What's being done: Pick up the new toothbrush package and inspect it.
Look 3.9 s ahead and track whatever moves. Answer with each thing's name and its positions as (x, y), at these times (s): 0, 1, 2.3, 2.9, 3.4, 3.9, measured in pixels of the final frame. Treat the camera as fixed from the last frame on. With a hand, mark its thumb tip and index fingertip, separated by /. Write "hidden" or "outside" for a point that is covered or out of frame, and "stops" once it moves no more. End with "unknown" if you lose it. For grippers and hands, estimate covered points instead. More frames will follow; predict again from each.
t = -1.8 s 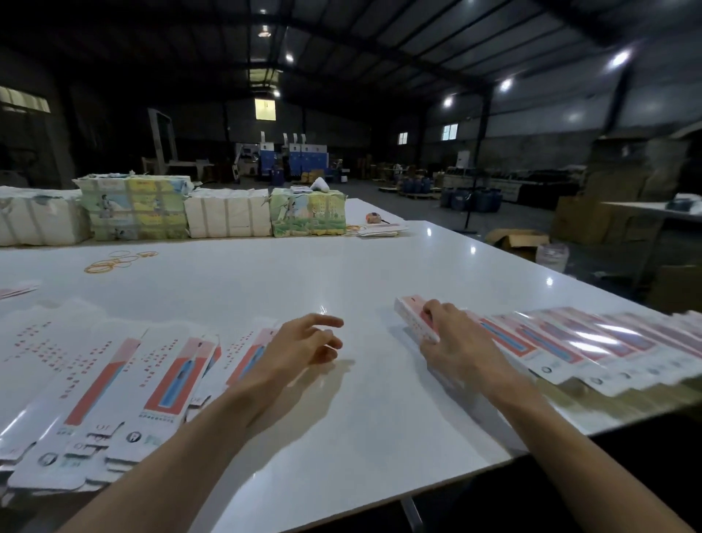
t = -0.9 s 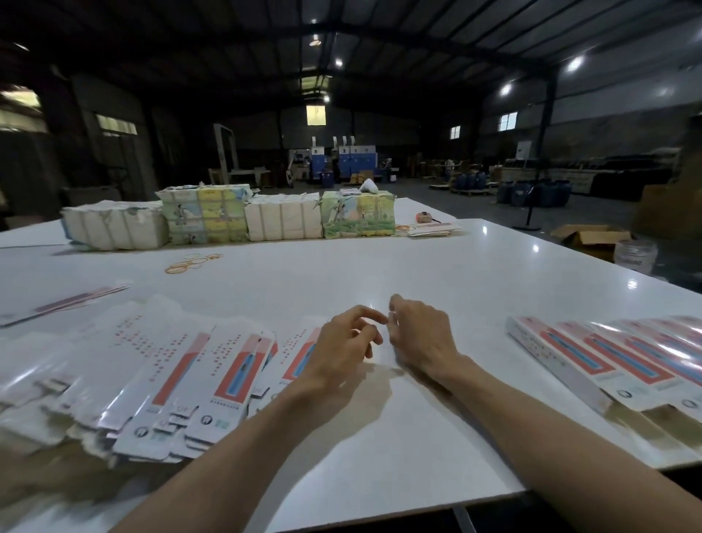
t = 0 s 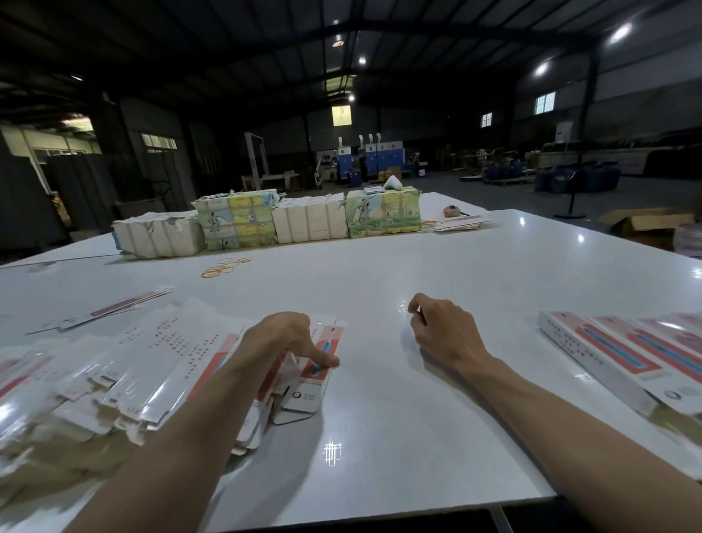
white and red toothbrush package: (267, 379) (380, 339) (374, 345) (374, 336) stops
left hand: (339, 361)/(297, 346) (391, 313)/(397, 310) (373, 280)/(410, 316) (374, 276)/(403, 321) (354, 282)/(370, 292) (407, 315)/(359, 262)
right hand: (424, 312)/(416, 310) (414, 280)/(412, 262) (399, 281)/(391, 288) (397, 270)/(390, 282) (379, 282)/(387, 260) (372, 288)/(379, 252)

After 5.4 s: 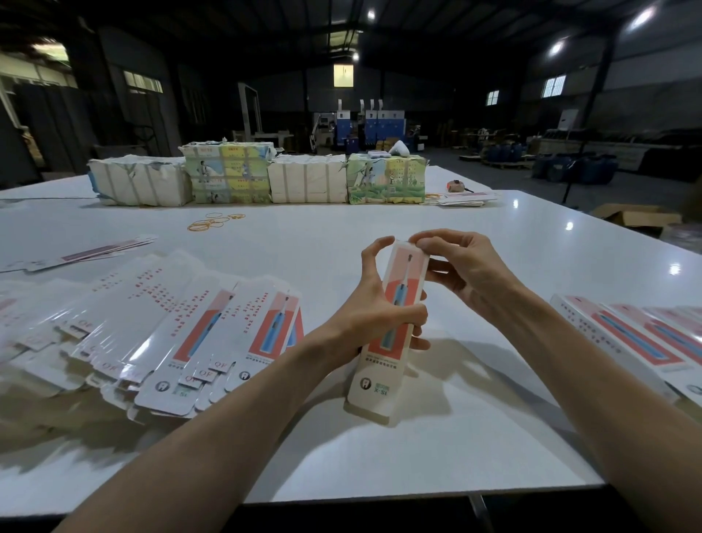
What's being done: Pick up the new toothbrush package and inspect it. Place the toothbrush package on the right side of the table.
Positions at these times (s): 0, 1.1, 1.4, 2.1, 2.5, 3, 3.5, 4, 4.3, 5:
white and red toothbrush package: (392, 324) (397, 317) (407, 318) (604, 349) (640, 348) stops
white and red toothbrush package: (265, 333) (265, 333) (265, 333) (265, 333) (265, 333) (265, 333) (259, 340) (251, 326) (252, 321) (283, 290)
left hand: (427, 317)/(396, 240) (414, 275)/(379, 244) (382, 248)/(378, 250) (422, 304)/(435, 297) (410, 281)/(431, 299) (402, 265)/(407, 280) (283, 337)/(244, 302) (269, 325)/(236, 300) (273, 320)/(229, 297) (286, 293)/(273, 279)
right hand: (421, 243)/(412, 244) (404, 254)/(396, 240) (366, 279)/(371, 261) (571, 333)/(581, 315) (504, 275)/(509, 275) (430, 286)/(426, 290) (428, 285)/(419, 292) stops

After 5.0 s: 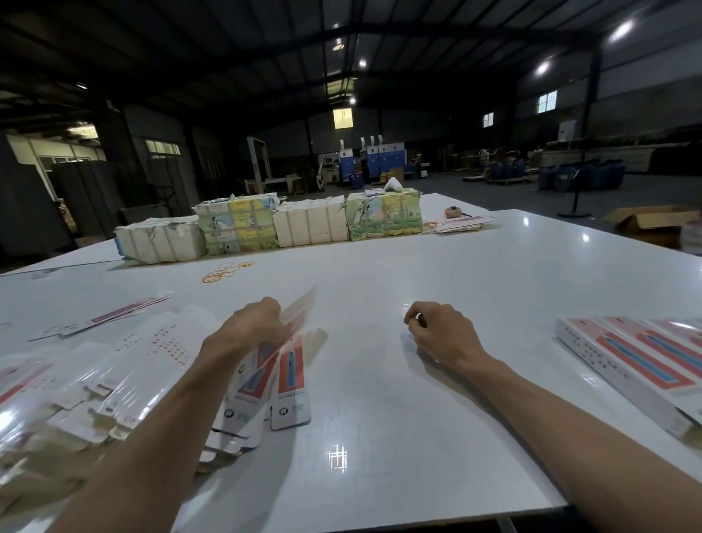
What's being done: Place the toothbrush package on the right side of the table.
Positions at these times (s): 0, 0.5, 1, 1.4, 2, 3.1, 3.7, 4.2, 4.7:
white and red toothbrush package: (280, 335) (387, 338) (382, 343) (379, 362) (378, 363) (377, 337) (374, 354) (380, 360) (382, 359)
left hand: (286, 337)/(274, 324) (407, 340)/(400, 309) (397, 334)/(397, 313) (371, 285)/(403, 318) (395, 306)/(411, 329) (369, 283)/(360, 267) (405, 330)/(369, 280) (419, 343)/(388, 288) (420, 346)/(386, 282)
right hand: (419, 319)/(409, 326) (427, 290)/(420, 288) (387, 284)/(387, 274) (379, 294)/(376, 297) (387, 283)/(383, 297) (383, 280)/(389, 257) (374, 300)/(378, 285) (408, 286)/(394, 281) (403, 280)/(395, 282)

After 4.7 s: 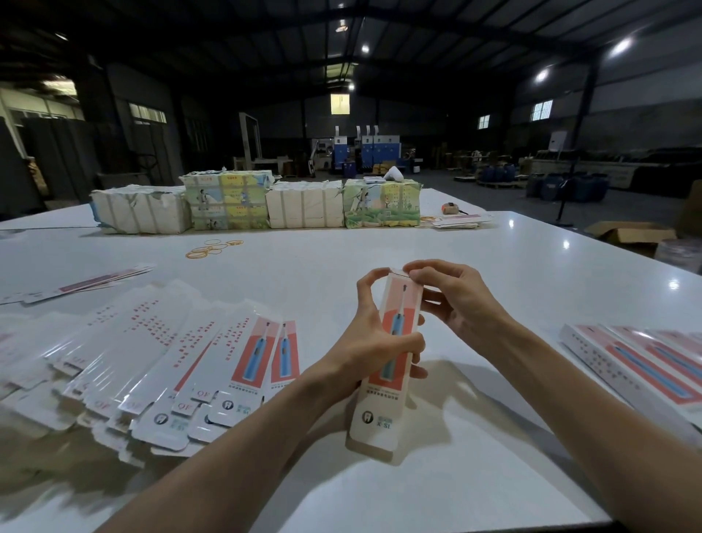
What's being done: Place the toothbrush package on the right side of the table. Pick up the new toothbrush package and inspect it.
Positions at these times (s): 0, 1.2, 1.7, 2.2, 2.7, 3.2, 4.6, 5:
white and red toothbrush package: (388, 354) (379, 355) (420, 353) (590, 369) (624, 376) hidden hidden hidden
white and red toothbrush package: (248, 359) (248, 359) (248, 359) (248, 359) (248, 359) (248, 359) (320, 306) (385, 339)
left hand: (427, 342)/(395, 271) (410, 325)/(381, 278) (377, 276)/(408, 298) (417, 320)/(430, 318) (421, 327)/(431, 335) (424, 324)/(426, 343) (341, 288)/(336, 288) (392, 317)/(401, 311)
right hand: (413, 271)/(404, 272) (397, 286)/(394, 280) (380, 325)/(391, 302) (563, 360)/(566, 331) (518, 309)/(520, 293) (421, 317)/(420, 311) (421, 305)/(409, 302) (425, 282)/(420, 268)

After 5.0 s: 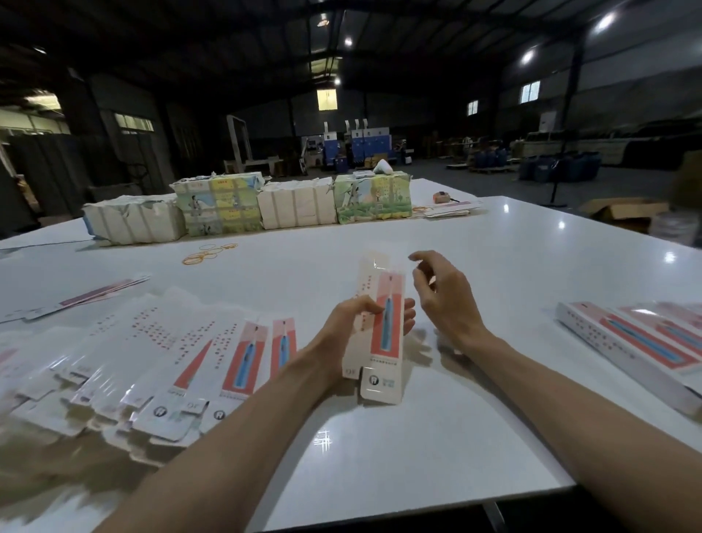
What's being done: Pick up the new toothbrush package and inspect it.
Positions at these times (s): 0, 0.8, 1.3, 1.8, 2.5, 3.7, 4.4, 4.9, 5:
white and red toothbrush package: (380, 329) (382, 340) (386, 333) (382, 334) (364, 322) (375, 334) (380, 341) stops
left hand: (385, 307)/(394, 301) (369, 273)/(405, 302) (381, 264)/(416, 297) (376, 261)/(413, 295) (350, 263)/(389, 293) (408, 311)/(363, 262) (417, 319)/(382, 263) (417, 325)/(386, 263) (419, 326)/(386, 263)
right hand: (415, 271)/(410, 258) (397, 266)/(391, 277) (406, 259)/(398, 277) (402, 257)/(386, 271) (383, 271)/(381, 245) (382, 269)/(381, 261) (409, 257)/(394, 256) stops

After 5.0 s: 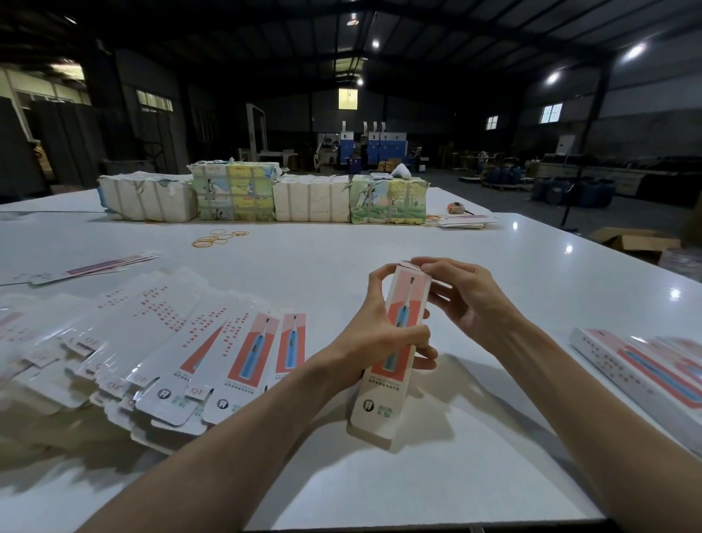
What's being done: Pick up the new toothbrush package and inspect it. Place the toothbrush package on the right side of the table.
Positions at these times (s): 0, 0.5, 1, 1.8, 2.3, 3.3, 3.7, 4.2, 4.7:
white and red toothbrush package: (393, 347) (394, 347) (387, 348) (418, 307) (612, 367) (637, 364) stops
white and red toothbrush package: (247, 356) (247, 356) (247, 356) (247, 356) (247, 356) (247, 356) (244, 371) (280, 293) (385, 334)
left hand: (432, 335)/(404, 268) (434, 335)/(404, 260) (424, 330)/(396, 268) (382, 270)/(407, 285) (426, 317)/(440, 310) (402, 309)/(404, 326) (282, 360)/(242, 320) (303, 279)/(293, 275) (397, 290)/(403, 303)
right hand: (425, 267)/(414, 264) (427, 266)/(411, 263) (413, 275)/(403, 272) (403, 316)/(413, 286) (581, 362)/(590, 331) (432, 313)/(423, 307) (432, 311)/(420, 306) (431, 311)/(417, 307) (431, 296)/(420, 288)

